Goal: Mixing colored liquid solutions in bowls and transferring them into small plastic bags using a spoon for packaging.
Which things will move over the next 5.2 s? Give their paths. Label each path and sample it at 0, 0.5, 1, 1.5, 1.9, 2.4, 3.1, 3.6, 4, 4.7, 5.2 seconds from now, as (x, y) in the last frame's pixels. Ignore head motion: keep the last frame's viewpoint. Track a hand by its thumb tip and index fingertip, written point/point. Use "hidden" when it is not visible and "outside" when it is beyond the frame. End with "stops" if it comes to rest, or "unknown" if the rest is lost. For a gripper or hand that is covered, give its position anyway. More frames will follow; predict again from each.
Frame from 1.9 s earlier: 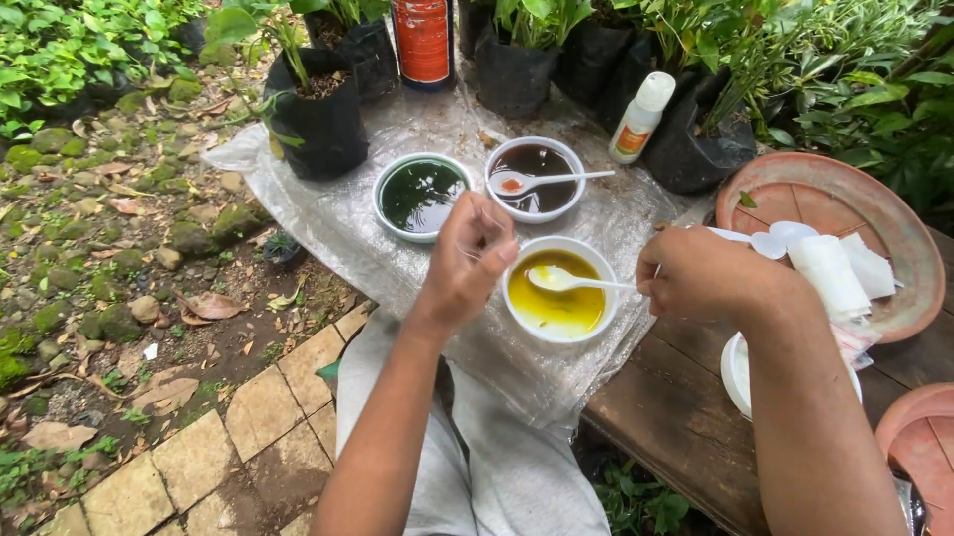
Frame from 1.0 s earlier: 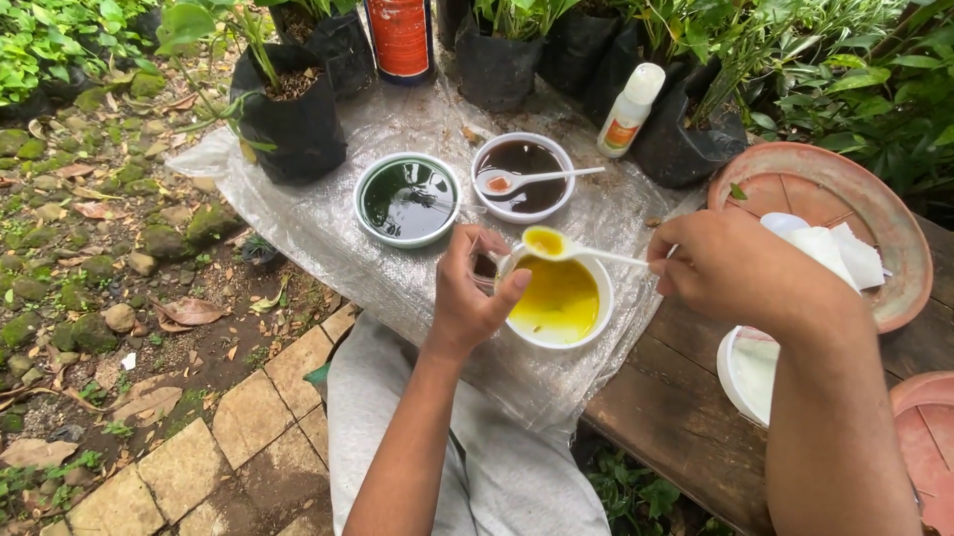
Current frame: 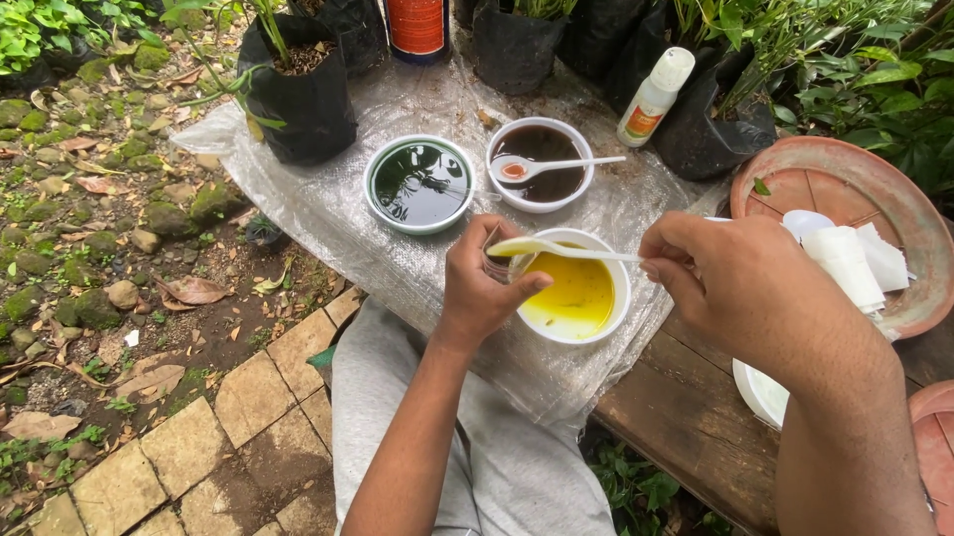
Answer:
white plastic spoon with yellow stains: (563, 250) (619, 231) (608, 271) (606, 267) (605, 254) (573, 234) (590, 224) (588, 294) (584, 288) (603, 247) (579, 230)
right hand: (657, 266)/(656, 268) (719, 240)/(716, 259) (700, 277)/(668, 289) (687, 277)/(686, 309) (707, 273)/(684, 289) (660, 257)/(656, 265) (683, 254)/(672, 249) (687, 292)/(677, 313) (678, 287)/(662, 309) (695, 256)/(679, 273) (664, 252)/(654, 246)

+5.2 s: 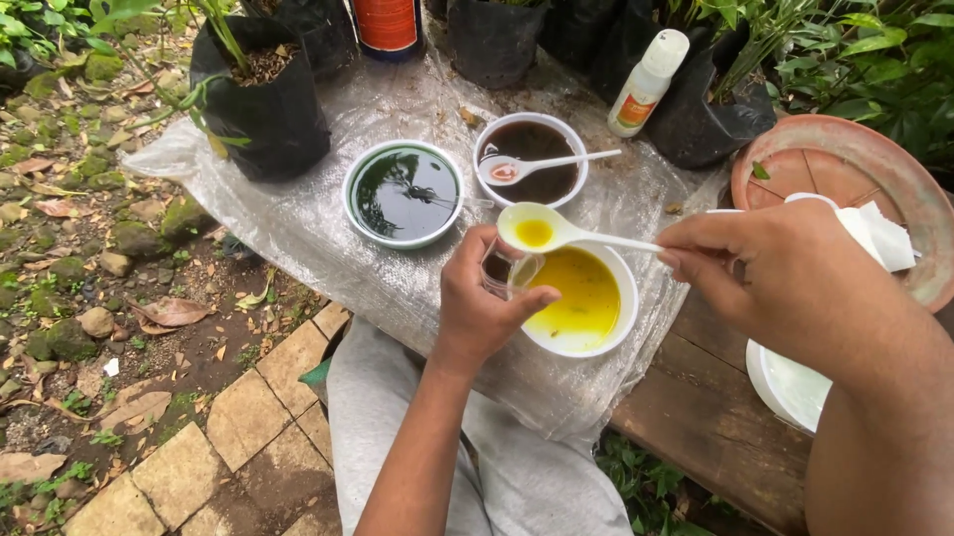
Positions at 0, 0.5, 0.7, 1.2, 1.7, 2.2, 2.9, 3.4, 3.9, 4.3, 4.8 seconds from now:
white plastic spoon with yellow stains: (577, 235) (579, 244) (617, 241) (598, 294) (599, 286) (611, 220) (567, 261) (602, 274) (605, 292) stops
small clear zip bag with dark liquid: (504, 268) (501, 259) (503, 262) (501, 273) (505, 270) (504, 273) (503, 278) (473, 319) (601, 438) (654, 440) (674, 450)
left hand: (555, 290)/(518, 247) (550, 283)/(512, 242) (548, 282)/(516, 248) (558, 280)/(508, 251) (561, 284)/(510, 251) (553, 272)/(521, 251) (554, 276)/(522, 256) (486, 297)/(464, 255) outside/(557, 311) (650, 422)/(622, 378) (631, 393)/(640, 419)
right hand: (673, 257)/(660, 250) (676, 257)/(667, 255) (720, 263)/(709, 276) (668, 296)/(661, 304) (667, 287)/(656, 291) (712, 240)/(690, 256) (661, 272)/(656, 276) (678, 279)/(679, 299) (594, 470)/(609, 335) (674, 421)/(627, 407) (777, 397)/(713, 434)

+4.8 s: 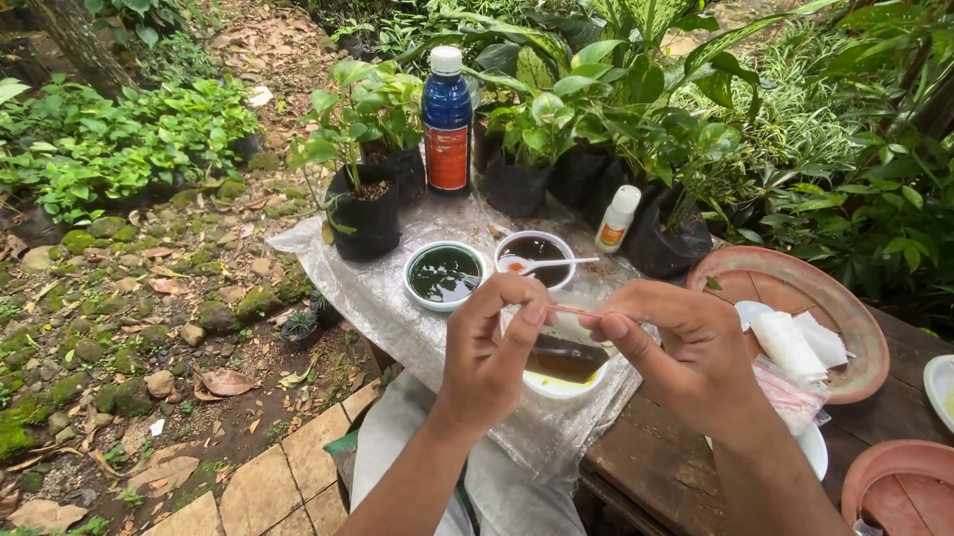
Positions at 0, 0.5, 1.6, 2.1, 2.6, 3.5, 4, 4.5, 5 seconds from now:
small clear zip bag with dark liquid: (565, 345) (582, 368) outside outside (926, 506) (900, 486) stops
left hand: (538, 303)/(548, 326) (555, 332)/(554, 340) outside (815, 434)/(812, 422) (691, 445)/(690, 437) (752, 497)/(740, 460) (750, 500)/(734, 463) (739, 443)/(744, 411) (718, 417)/(740, 401)
right hand: (605, 313)/(583, 338) (600, 338)/(592, 355) outside outside (944, 473)/outside (754, 409)/(753, 394) (760, 416)/(760, 398) (763, 417)/(765, 398) (761, 415)/(765, 410)

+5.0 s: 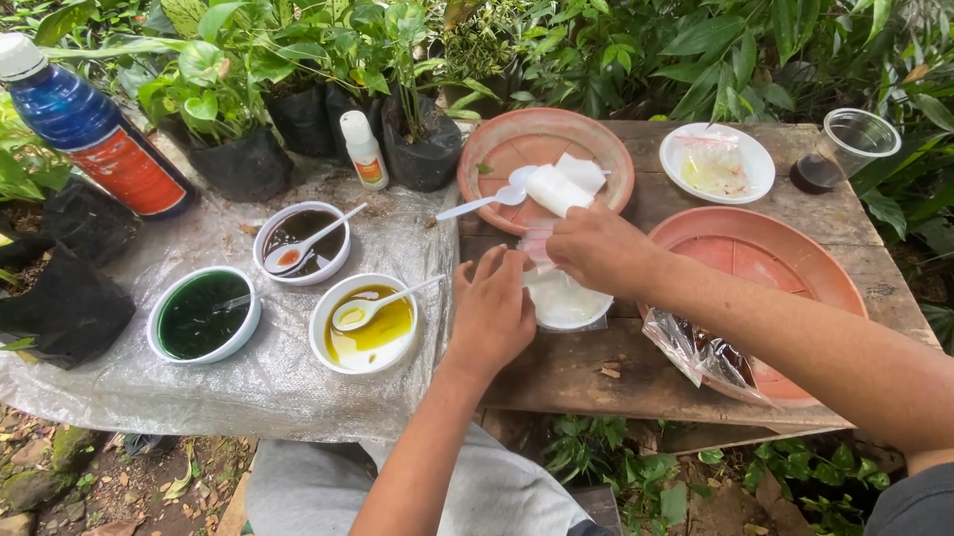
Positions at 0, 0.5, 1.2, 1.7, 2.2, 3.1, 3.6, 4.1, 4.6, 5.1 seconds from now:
small clear zip bag with red seal: (552, 265) (563, 265) (326, 310) (519, 224) (654, 203) (723, 183) (680, 180) (419, 229) (299, 356) (304, 356)
left hand: (520, 296)/(530, 271) (531, 296)/(530, 277) (332, 317)/(331, 321) (498, 272)/(503, 251) (442, 212)/(407, 188) (511, 208)/(493, 229) (604, 333)/(555, 316) (377, 268)/(357, 233) (262, 353)/(280, 351) (291, 342)/(305, 328)
right hand: (563, 264)/(563, 260) (582, 267)/(568, 253) (330, 326)/(300, 283) (520, 204)/(488, 177) (648, 200)/(630, 150) (734, 171)/(744, 145) (672, 176)/(663, 142) (444, 216)/(409, 192) (275, 296)/(287, 317) (298, 350)/(297, 343)

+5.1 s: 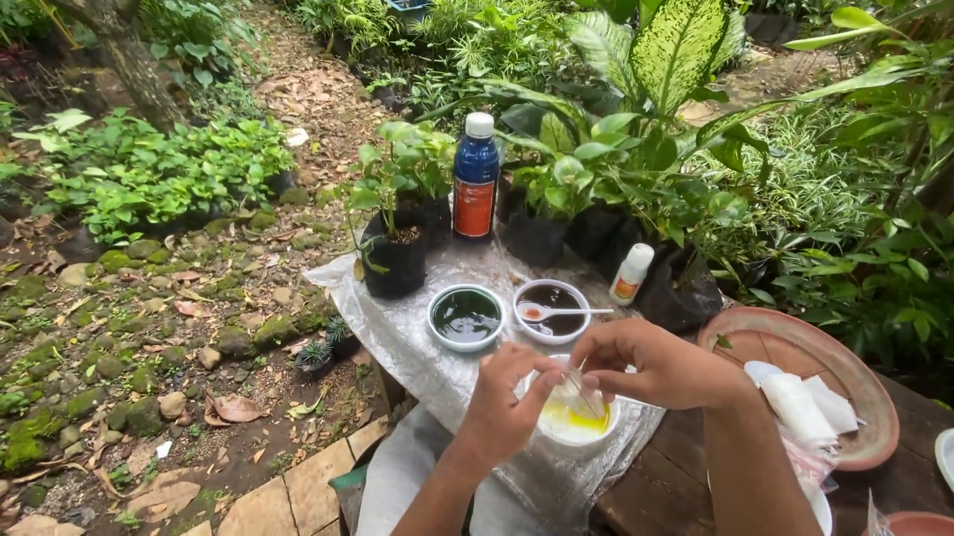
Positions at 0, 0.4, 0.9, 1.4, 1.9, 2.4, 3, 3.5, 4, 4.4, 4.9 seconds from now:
small clear zip bag with red seal: (566, 390) (574, 383) (574, 381) (589, 373) (595, 377) (587, 364) (596, 354) (604, 346) (596, 355) (573, 365) (556, 371)
left hand: (561, 375)/(566, 371) (574, 374)/(571, 374) (615, 431)/(573, 338) (622, 398)/(586, 356) (628, 416)/(596, 361) (549, 375)/(537, 397) (544, 392)/(539, 393) (537, 375)/(544, 383) (539, 356)/(544, 363) (585, 398)/(528, 309) (594, 419)/(556, 348)
right hand: (581, 384)/(570, 379) (584, 381)/(582, 375) (587, 371)/(590, 367) (583, 363)/(599, 362) (579, 360)/(582, 340) (597, 362)/(601, 341) (608, 350)/(614, 324) (615, 342)/(627, 319) (609, 359)/(611, 329) (582, 365)/(587, 340) (543, 378)/(561, 347)

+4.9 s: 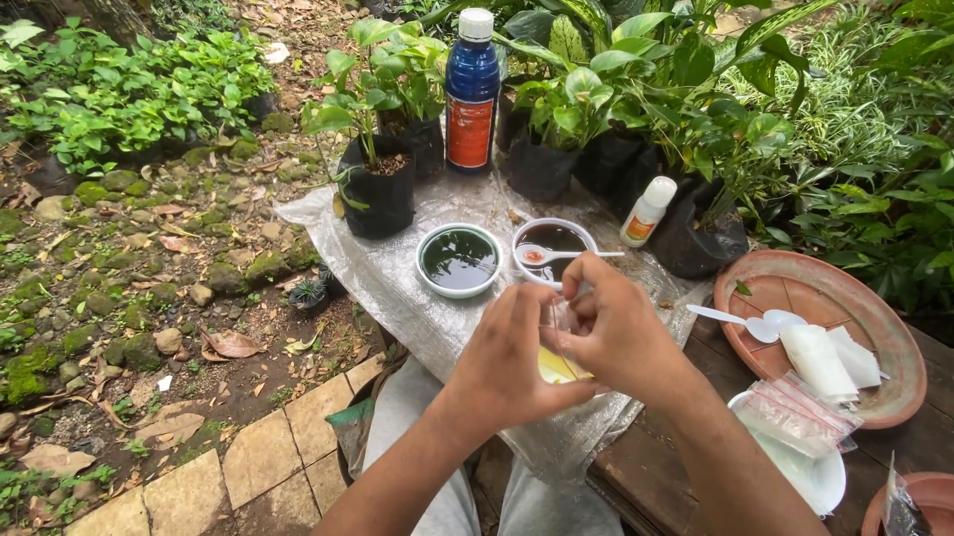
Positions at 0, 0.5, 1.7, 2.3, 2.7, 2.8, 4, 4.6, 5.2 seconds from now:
white plastic spoon with yellow stains: hidden hidden (603, 341) (608, 338) (613, 333) (615, 331) (572, 316) (617, 343) (602, 347)
small clear zip bag with red seal: (558, 331) (552, 340) (542, 316) (548, 313) (547, 314) (547, 316) (560, 324) (542, 306) (537, 305)
left hand: (599, 386)/(559, 306) (589, 383)/(550, 320) (570, 340)/(540, 295) (579, 339)/(559, 286) (576, 340)/(555, 295) (576, 342)/(556, 297) (587, 347)/(569, 296) (576, 314)/(547, 287) (566, 327)/(536, 281)
right hand: (542, 338)/(564, 303) (553, 340)/(556, 302) (636, 358)/(632, 351) (636, 352)/(636, 351) (649, 345)/(644, 347) (652, 344)/(646, 346) (579, 326)/(585, 323) (653, 369)/(644, 358) (629, 362)/(628, 358)

